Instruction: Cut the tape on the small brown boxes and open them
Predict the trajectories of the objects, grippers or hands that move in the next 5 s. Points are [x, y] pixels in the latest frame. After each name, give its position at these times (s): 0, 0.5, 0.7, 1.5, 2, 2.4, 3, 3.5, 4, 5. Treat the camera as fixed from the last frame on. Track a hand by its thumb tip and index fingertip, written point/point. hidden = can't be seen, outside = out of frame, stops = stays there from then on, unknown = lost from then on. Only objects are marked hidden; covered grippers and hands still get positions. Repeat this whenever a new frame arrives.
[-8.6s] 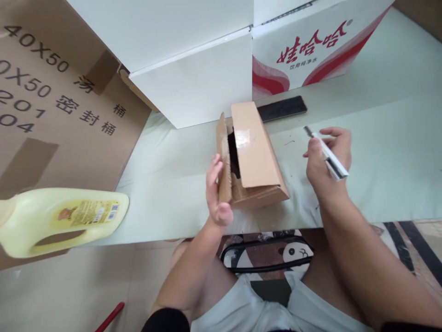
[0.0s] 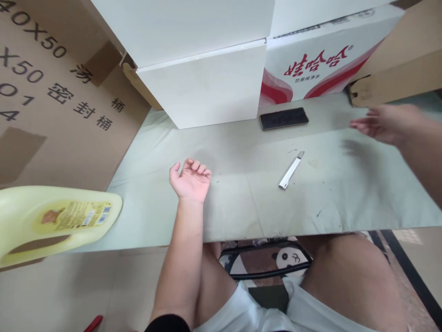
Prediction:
small brown cardboard box: [141, 85] [141, 85] [141, 85] [139, 99] [149, 123] [233, 175] [225, 181] [233, 161] [231, 164] [235, 172]
left hand: [177, 160]/[188, 164] [166, 163]/[178, 168] [159, 167]/[169, 172] [146, 177]/[149, 180] [108, 192]/[121, 194] [148, 165]/[160, 163] [190, 157]/[176, 136] [189, 166]/[171, 145] [186, 161]/[172, 146] [211, 158]/[206, 144]
right hand: [356, 118]/[358, 115] [293, 140]/[293, 137] [257, 148]/[254, 142] [139, 123]/[135, 115] [173, 147]/[161, 142] [280, 216]/[256, 226] [278, 235]/[270, 247] [268, 185]/[261, 178] [260, 196]/[245, 187] [257, 194]/[247, 180]

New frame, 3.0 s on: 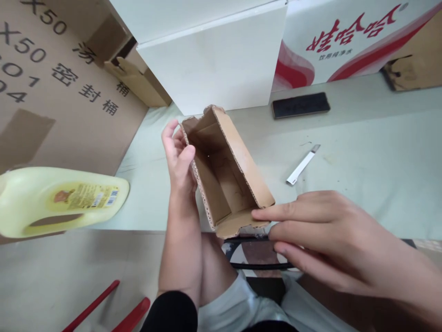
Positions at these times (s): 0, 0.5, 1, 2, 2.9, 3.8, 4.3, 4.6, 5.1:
small brown cardboard box: [227, 173] [236, 153] [234, 156] [238, 165] [245, 161] [240, 164] [238, 166] [242, 165] [245, 166]
left hand: [188, 145]/[176, 122] [187, 156]/[171, 132] [185, 149]/[172, 133] [214, 148]/[210, 132] [225, 151]/[221, 133] [216, 152]/[220, 143] [215, 155]/[220, 145] [223, 154]/[227, 144] [228, 154]/[228, 145]
right hand: [279, 241]/[268, 251] [274, 181]/[267, 174] [263, 193]/[248, 182] [260, 191]/[251, 174] [274, 179]/[263, 164] [292, 173]/[264, 158] [279, 179]/[260, 156] [265, 191]/[252, 167] [267, 189]/[246, 173]

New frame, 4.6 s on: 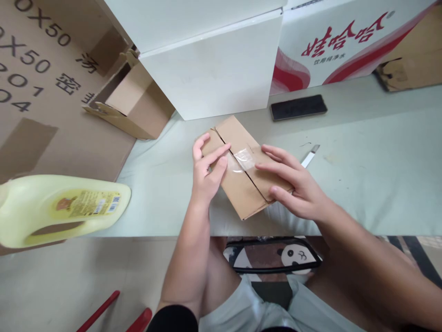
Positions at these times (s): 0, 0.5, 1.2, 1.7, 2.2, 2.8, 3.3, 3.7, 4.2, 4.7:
small brown cardboard box: [244, 167] [247, 167] [247, 168] [246, 168] [246, 168] [245, 170] [228, 159] [243, 140] [249, 138] [263, 149]
left hand: [226, 156]/[228, 147] [230, 156]/[230, 147] [230, 156]/[224, 143] [227, 157]/[218, 146] [227, 158]/[225, 145] [226, 160]/[230, 151] [205, 153]/[207, 142] [208, 149]/[215, 142] [225, 150]/[233, 154] [236, 156]/[238, 152]
right hand: [269, 191]/[254, 168] [270, 189]/[249, 174] [270, 188]/[252, 172] [270, 187]/[258, 162] [272, 186]/[257, 169] [292, 161]/[271, 146] [270, 162]/[259, 161] [277, 164]/[273, 143] [275, 181]/[265, 161] [271, 192]/[260, 196]

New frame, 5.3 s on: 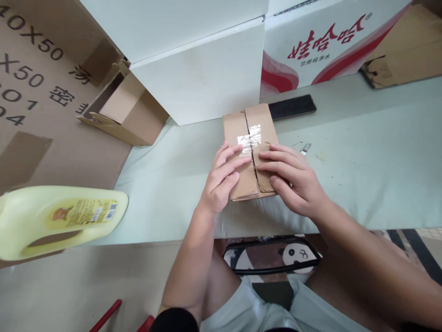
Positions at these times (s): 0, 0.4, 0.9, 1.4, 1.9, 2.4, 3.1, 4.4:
white utility knife: [304, 151] [304, 151] [297, 162] [358, 112] [334, 155] [324, 166] [319, 165] [310, 163]
small brown cardboard box: [252, 151] [253, 152] [256, 152] [265, 153] [277, 158] [273, 159] stops
left hand: [238, 172]/[251, 160] [237, 172]/[256, 168] [243, 175]/[256, 168] [259, 182]/[268, 172] [283, 194]/[290, 177] [282, 200]/[288, 172] [278, 199]/[287, 172] [279, 198]/[286, 171]
right hand: [271, 178]/[254, 171] [273, 179]/[255, 174] [286, 171]/[289, 166] [330, 135]/[349, 111] [325, 148]/[324, 156] [294, 155]/[296, 153] [290, 155]/[292, 156] [283, 157]/[283, 156]

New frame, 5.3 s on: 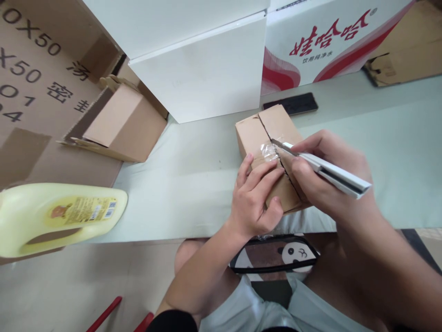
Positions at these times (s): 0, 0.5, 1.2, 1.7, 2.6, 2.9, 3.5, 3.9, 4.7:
white utility knife: [319, 166] [313, 165] [318, 169] [316, 170] [315, 169] [319, 171] [320, 173] [319, 172] [332, 176]
right hand: [293, 160]/[294, 158] [287, 159]/[286, 157] [292, 165]/[294, 161] [291, 166]/[292, 162] [291, 165]/[290, 161] [292, 167]/[296, 164] [293, 168]/[296, 166] [292, 166]/[294, 165] [301, 168]/[302, 168]

